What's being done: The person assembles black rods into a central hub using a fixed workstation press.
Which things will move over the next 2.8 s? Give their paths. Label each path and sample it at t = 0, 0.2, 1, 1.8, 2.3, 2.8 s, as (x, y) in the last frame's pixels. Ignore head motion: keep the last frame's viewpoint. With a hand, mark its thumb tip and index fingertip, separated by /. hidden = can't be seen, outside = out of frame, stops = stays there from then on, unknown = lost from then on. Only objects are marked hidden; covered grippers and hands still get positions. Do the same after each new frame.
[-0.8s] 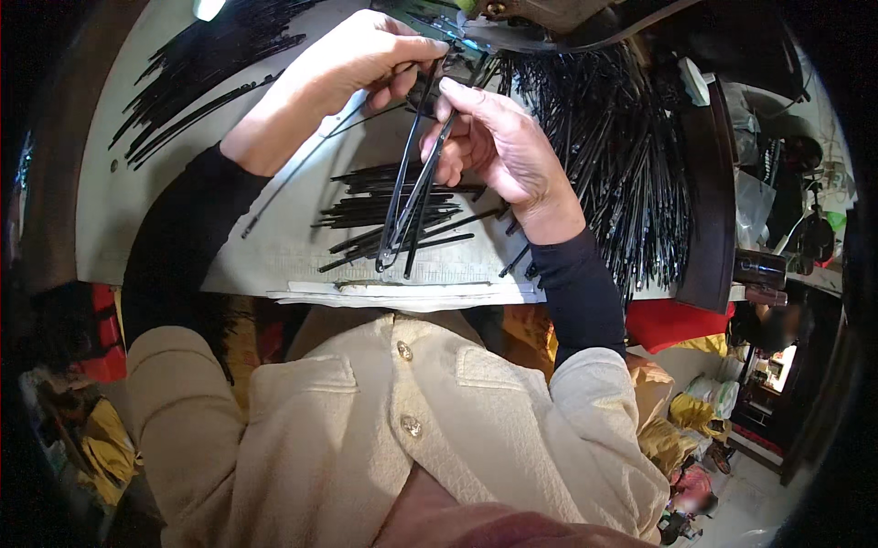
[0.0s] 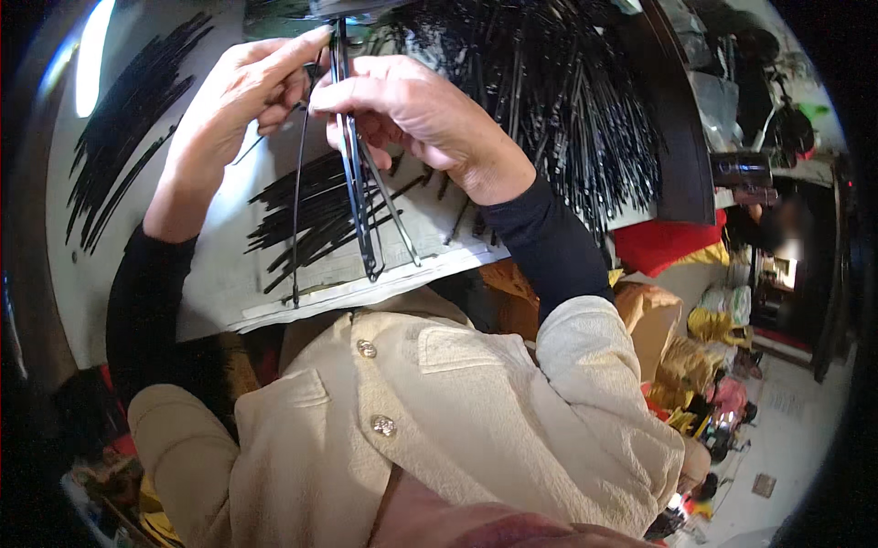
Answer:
folded black rod assembly: (353, 158) (435, 103) hidden hidden hidden hidden
short black rod: hidden hidden (332, 150) (281, 157) hidden hidden
left hand: (315, 37)/(313, 77) (324, 48)/(330, 69) (327, 162)/(317, 141) (305, 134)/(306, 112) (309, 111)/(299, 108) (312, 110)/(304, 107)
right hand: (321, 94)/(322, 116) (406, 62)/(405, 95) (489, 156)/(496, 127) (487, 120)/(475, 98) (488, 76)/(471, 58) (485, 77)/(479, 69)

